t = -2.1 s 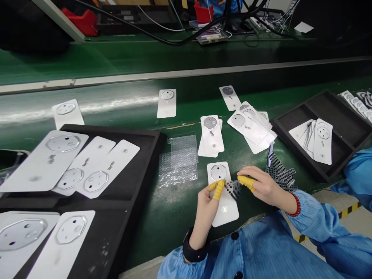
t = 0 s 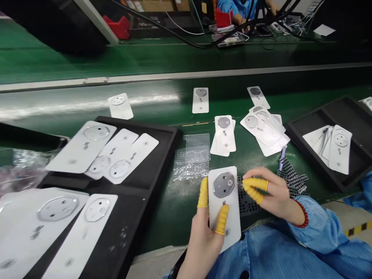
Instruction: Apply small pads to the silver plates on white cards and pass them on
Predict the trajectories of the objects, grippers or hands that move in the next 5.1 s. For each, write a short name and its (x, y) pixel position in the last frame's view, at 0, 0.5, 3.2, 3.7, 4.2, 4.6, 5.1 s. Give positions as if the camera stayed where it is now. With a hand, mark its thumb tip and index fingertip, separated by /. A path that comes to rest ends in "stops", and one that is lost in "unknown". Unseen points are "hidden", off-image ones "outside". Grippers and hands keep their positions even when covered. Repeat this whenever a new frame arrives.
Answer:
clear sheet of small black pads: (247, 198) (247, 198) (247, 198) (247, 198) (245, 194) (244, 184) (244, 190)
white card with silver plate: (224, 208) (242, 217) hidden hidden (337, 147) stops
white card with silver plate: (258, 98) (258, 98) (269, 98) (269, 91) (190, 173) (235, 191) (235, 191)
left hand: (223, 206)/(201, 180) (241, 220)/(230, 192) (214, 181)/(212, 170) (217, 172)/(216, 164) (203, 174)/(191, 164) (241, 184)/(242, 183) (239, 187)/(243, 191)
right hand: (248, 187)/(244, 185) (254, 204)/(239, 198) (273, 100)/(275, 96) (269, 84)/(273, 72) (242, 192)/(240, 179) (250, 188)/(242, 180) (248, 187)/(246, 195)

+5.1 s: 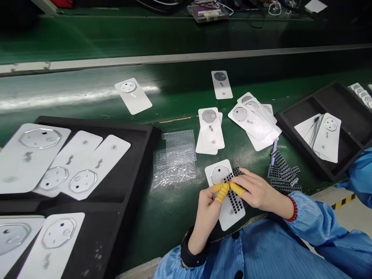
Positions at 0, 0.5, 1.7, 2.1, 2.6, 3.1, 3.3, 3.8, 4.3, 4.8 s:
white card with silver plate: (226, 195) (226, 195) (224, 228) (222, 230) (223, 232) (210, 242) (210, 236) (196, 204) (186, 207) (176, 215)
white card with silver plate: (221, 84) (221, 84) (221, 84) (221, 84) (221, 84) (221, 84) (221, 84) (247, 78) (231, 100) (213, 125)
left hand: (229, 189)/(234, 192) (219, 187)/(221, 183) (236, 217)/(216, 180) (233, 217)/(216, 181) (236, 223)/(218, 185) (226, 207)/(213, 191) (227, 201)/(215, 186) (194, 182)/(174, 176) (185, 184)/(168, 180) (174, 191)/(140, 184)
right hand: (239, 188)/(237, 196) (233, 185)/(231, 186) (254, 221)/(231, 206) (249, 217)/(231, 207) (253, 223)/(234, 212) (241, 227)/(231, 209) (241, 197)/(227, 184) (248, 86)/(255, 80) unknown

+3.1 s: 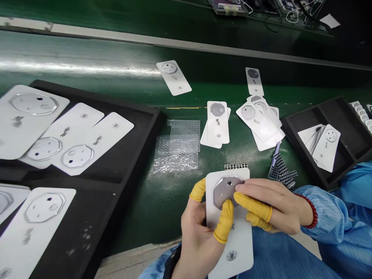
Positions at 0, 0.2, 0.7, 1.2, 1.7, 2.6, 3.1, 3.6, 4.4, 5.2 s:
clear sheet of small black pads: (237, 167) (237, 167) (237, 167) (237, 167) (237, 167) (240, 182) (238, 193) (235, 184) stops
white card with silver plate: (230, 224) (230, 218) (205, 192) (193, 194) (182, 200) (229, 188) (229, 188) (210, 201) (238, 221) (245, 210)
white card with silver plate: (254, 81) (254, 81) (260, 79) (242, 98) (221, 120) (224, 121) stops
left hand: (234, 197)/(220, 182) (236, 193)/(221, 178) (202, 171)/(178, 163) (190, 172)/(170, 166) (179, 178)/(143, 166) (233, 179)/(234, 177) (228, 183)/(232, 177) (210, 196)/(182, 169) (242, 218)/(235, 192) (244, 200)/(225, 173)
right hand: (250, 217)/(239, 200) (249, 190)/(238, 175) (259, 87)/(266, 82) unknown

